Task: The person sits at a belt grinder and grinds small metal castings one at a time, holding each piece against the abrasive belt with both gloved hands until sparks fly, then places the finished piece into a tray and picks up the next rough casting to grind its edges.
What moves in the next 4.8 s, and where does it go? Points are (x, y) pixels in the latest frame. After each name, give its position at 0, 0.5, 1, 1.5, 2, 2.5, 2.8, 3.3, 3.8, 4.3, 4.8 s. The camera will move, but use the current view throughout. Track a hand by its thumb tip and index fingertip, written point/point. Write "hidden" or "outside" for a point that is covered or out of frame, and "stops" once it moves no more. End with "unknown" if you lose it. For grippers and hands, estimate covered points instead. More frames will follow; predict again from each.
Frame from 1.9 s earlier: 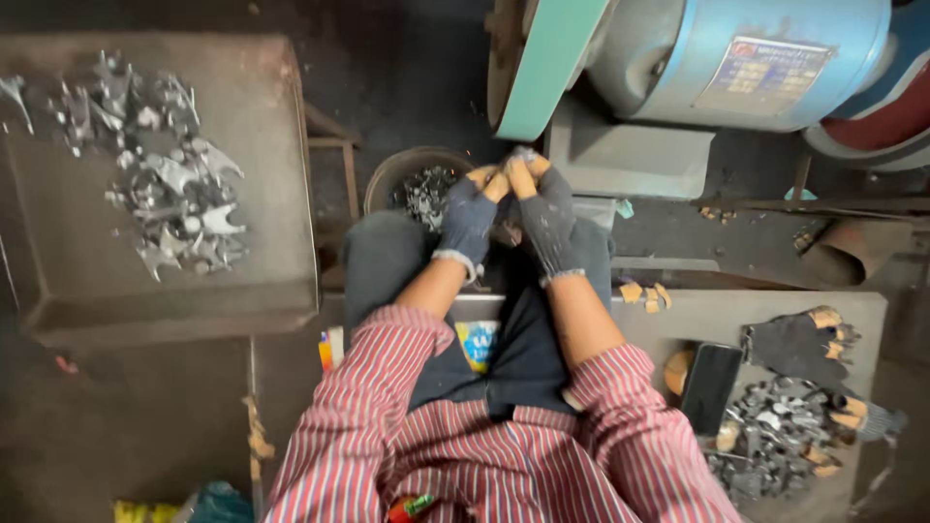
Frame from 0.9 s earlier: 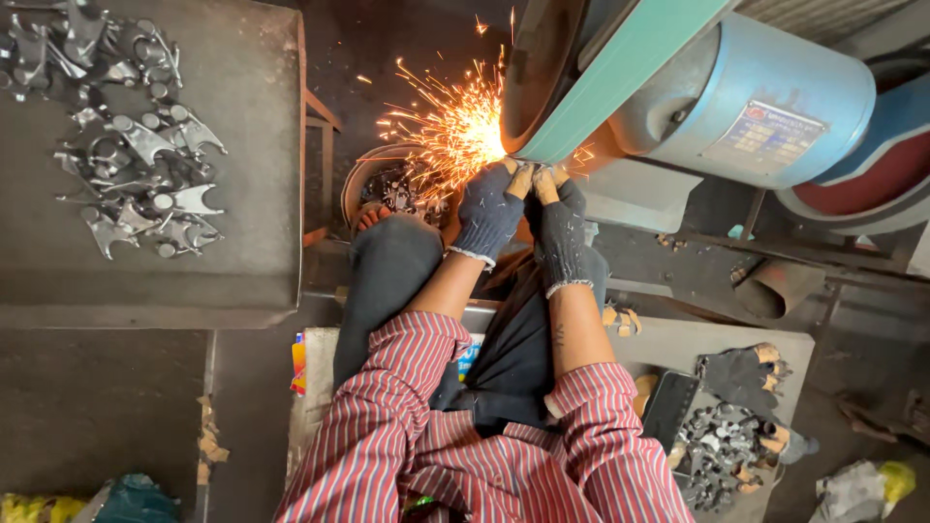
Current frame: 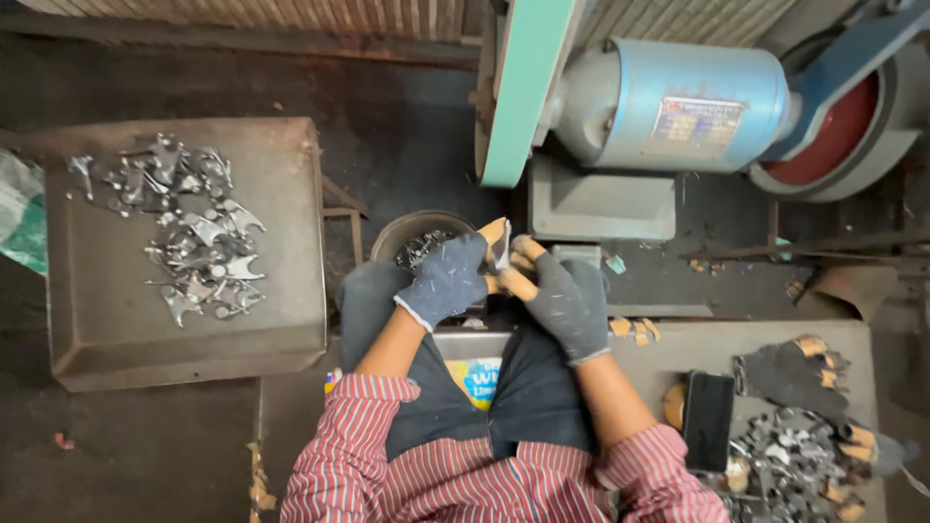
forked metal casting: (501, 247) (496, 218) (502, 250) (506, 272) (494, 215) (500, 237) (497, 223) (532, 209) (521, 212) hidden hidden
forked metal casting: (238, 269) (238, 269) (238, 269) (238, 269) (238, 269) (238, 269) (238, 269) (238, 269) (238, 269) (317, 234) (477, 261)
left hand: (501, 284)/(500, 225) (499, 235)/(507, 220) (490, 277)/(491, 224) (513, 297)/(512, 242) (497, 232)/(503, 226) (502, 273)/(508, 227) (492, 231)/(493, 221) (526, 226)/(525, 216) (461, 230)/(453, 208) (306, 229)/(300, 207) (470, 270)/(470, 273)
right hand: (504, 274)/(513, 245) (496, 226)/(490, 227) (489, 273)/(506, 221) (518, 291)/(514, 258) (488, 227)/(486, 229) (500, 255)/(495, 224) (503, 222)/(495, 221) (545, 217)/(537, 216) (547, 200)/(546, 198) (431, 305)/(433, 278) (493, 266)/(480, 248)

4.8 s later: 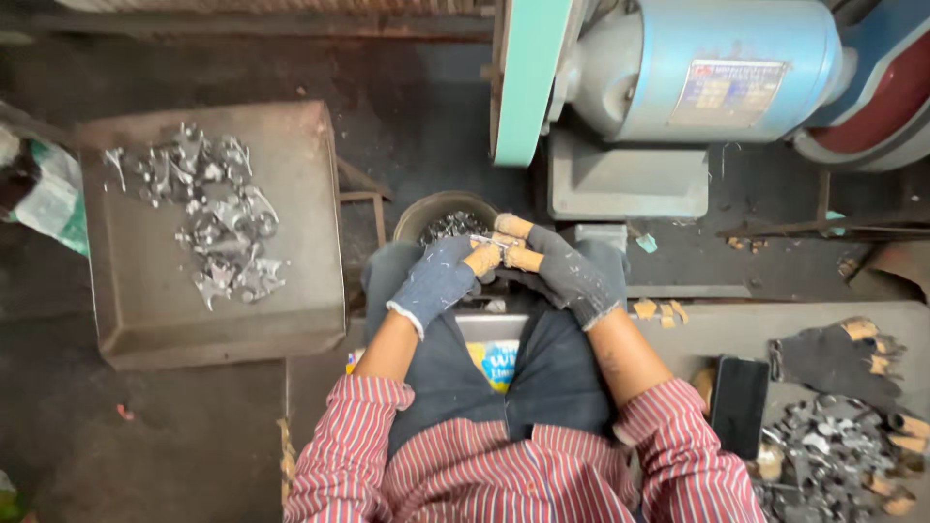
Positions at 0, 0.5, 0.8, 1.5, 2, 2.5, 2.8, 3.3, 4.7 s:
forked metal casting: (496, 243) (497, 185) (530, 179) (528, 212) (499, 179) (508, 178) (518, 182) (509, 179) (523, 227)
left hand: (488, 251)/(489, 255) (493, 201)/(500, 197) (527, 187)/(528, 182) (524, 228)/(510, 202) (501, 200)/(499, 192) (514, 193)/(507, 192) (519, 207)/(529, 201) (507, 186)/(510, 184) (529, 260)/(536, 214)
right hand: (513, 247)/(499, 229) (510, 196)/(500, 202) (542, 183)/(531, 194) (530, 211)/(545, 188) (504, 185)/(498, 192) (528, 175)/(508, 174) (515, 191)/(516, 192) (523, 186)/(518, 190) (534, 242)/(542, 210)

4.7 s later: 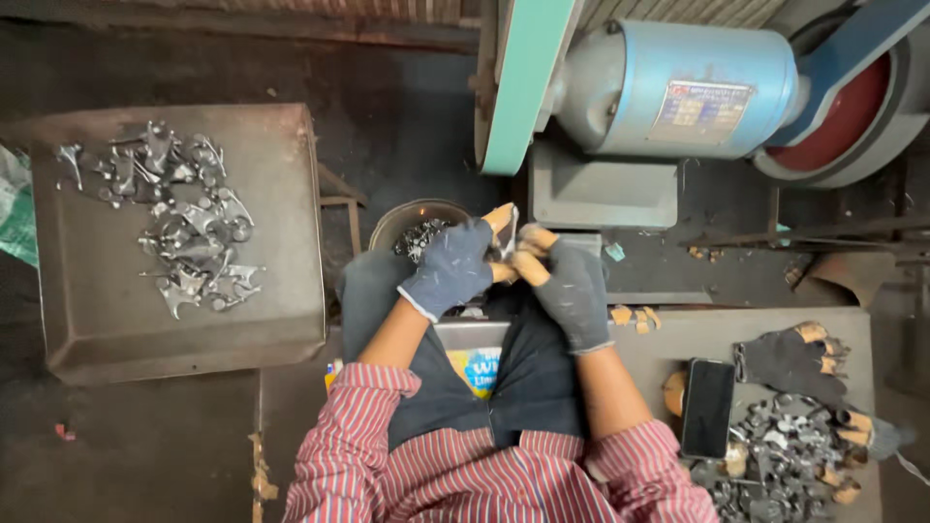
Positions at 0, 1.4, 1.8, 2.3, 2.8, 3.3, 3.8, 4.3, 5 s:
forked metal casting: (507, 235) (501, 267) (494, 206) (491, 208) (506, 213) (526, 194) (541, 184) hidden hidden
forked metal casting: hidden hidden hidden hidden hidden hidden hidden (233, 252) (480, 200)
left hand: (510, 268)/(517, 223) (519, 299)/(513, 240) (493, 199)/(509, 202) (494, 220)/(501, 215) (501, 231)/(501, 202) (520, 208)/(519, 214) (518, 203)/(517, 191) (261, 251)/(256, 237) (483, 210)/(481, 212)
right hand: (516, 250)/(523, 219) (507, 283)/(497, 262) (483, 231)/(480, 205) (480, 240)/(480, 223) (506, 218)/(500, 220) (533, 208)/(527, 208) (558, 181)/(548, 173) (433, 294)/(435, 265) (494, 191)/(472, 201)

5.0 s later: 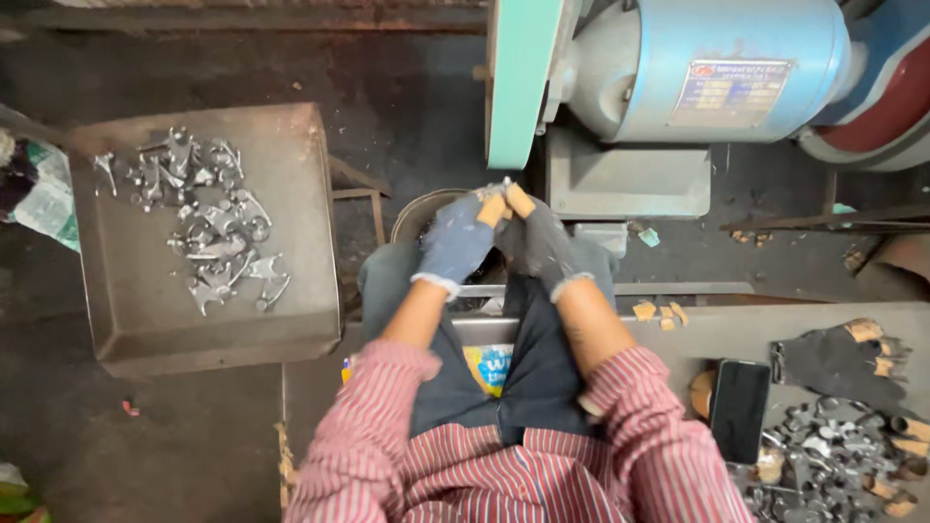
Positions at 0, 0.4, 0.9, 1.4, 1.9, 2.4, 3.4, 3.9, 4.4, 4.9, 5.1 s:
forked metal casting: (496, 192) (501, 183) (522, 180) (522, 226) (508, 183) (512, 181) (520, 179) (538, 179) (543, 183) (526, 225) (512, 196)
left hand: (498, 203)/(498, 204) (492, 196)/(495, 193) (515, 187)/(515, 181) (519, 236)/(512, 219) (509, 196)/(506, 184) (507, 193)/(496, 193) (514, 186)/(517, 184) (532, 184)/(534, 187) (543, 186)/(542, 183) (522, 261)/(525, 199) (523, 223)/(528, 196)
right hand: (510, 181)/(489, 193) (513, 198)/(508, 186) (531, 186)/(524, 183) (526, 217)/(543, 191) (511, 188)/(506, 191) (523, 175)/(504, 178) (532, 182)/(524, 186) (549, 180)/(538, 181) (569, 194)/(554, 190) (523, 250)/(527, 211) (506, 223)/(499, 192)

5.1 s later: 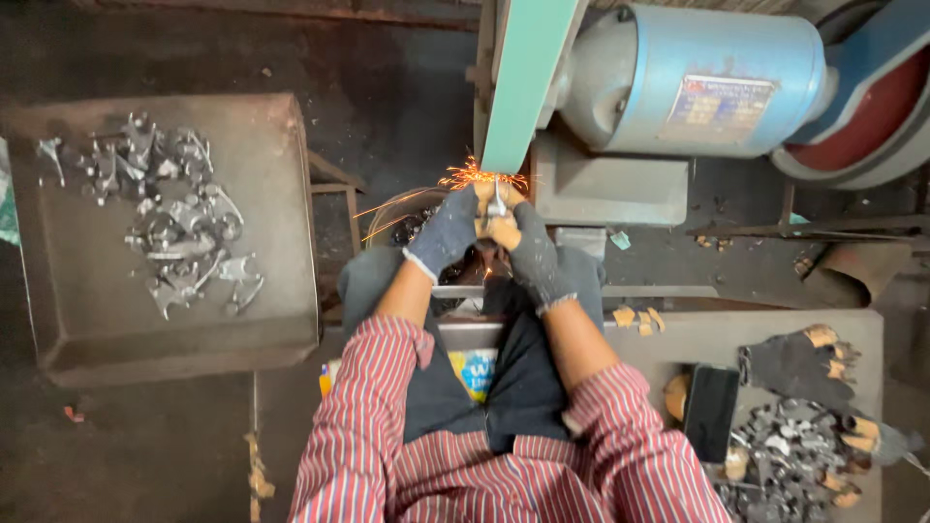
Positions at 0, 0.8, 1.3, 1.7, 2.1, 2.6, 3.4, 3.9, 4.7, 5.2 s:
forked metal casting: (496, 200) (502, 271) (493, 197) (492, 196) (502, 216) (523, 182) hidden hidden hidden hidden
forked metal casting: (244, 293) (244, 293) (244, 293) (244, 293) (244, 293) (244, 293) (215, 272) (452, 273) (474, 196) (491, 181)
left hand: (506, 228)/(512, 201) (521, 306)/(515, 246) (478, 194)/(496, 199) (497, 231)/(510, 224) (505, 241)/(504, 199) (512, 195)/(510, 206) (276, 279)/(264, 268) (466, 293)/(437, 237) (470, 205)/(472, 202) (490, 188)/(492, 186)
right hand: (490, 228)/(483, 196) (509, 287)/(501, 268) (478, 223)/(478, 195) (481, 218)/(480, 209) (506, 223)/(500, 215) (527, 200)/(520, 203) (491, 242)/(493, 226) (485, 270)/(469, 263) (488, 192)/(474, 201) (509, 190)/(497, 191)

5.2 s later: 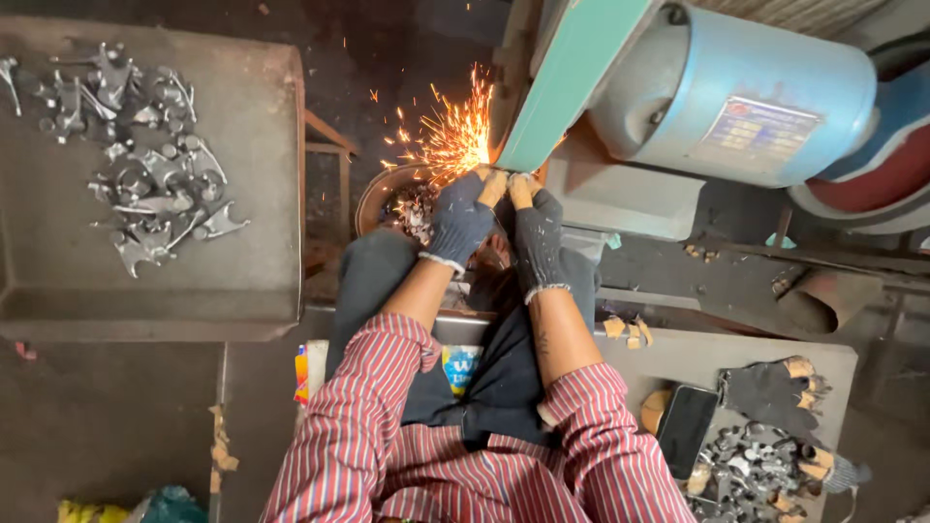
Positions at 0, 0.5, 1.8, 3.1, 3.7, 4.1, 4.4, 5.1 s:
forked metal casting: (504, 171) (517, 213) (515, 187) (531, 177) (494, 234) (513, 244) (519, 234) (510, 191)
left hand: (500, 177)/(501, 174) (516, 234)/(512, 203) (495, 195)/(505, 191) (538, 184)/(531, 183) (488, 258)/(485, 216) (504, 262)/(508, 212) (519, 263)/(529, 226) (504, 232)/(508, 205)
right hand: (519, 182)/(505, 179) (531, 209)/(540, 187) (505, 190)/(504, 186) (549, 182)/(533, 177) (490, 246)/(496, 236) (497, 260)/(501, 241) (506, 258)/(518, 213) (506, 200)/(492, 195)

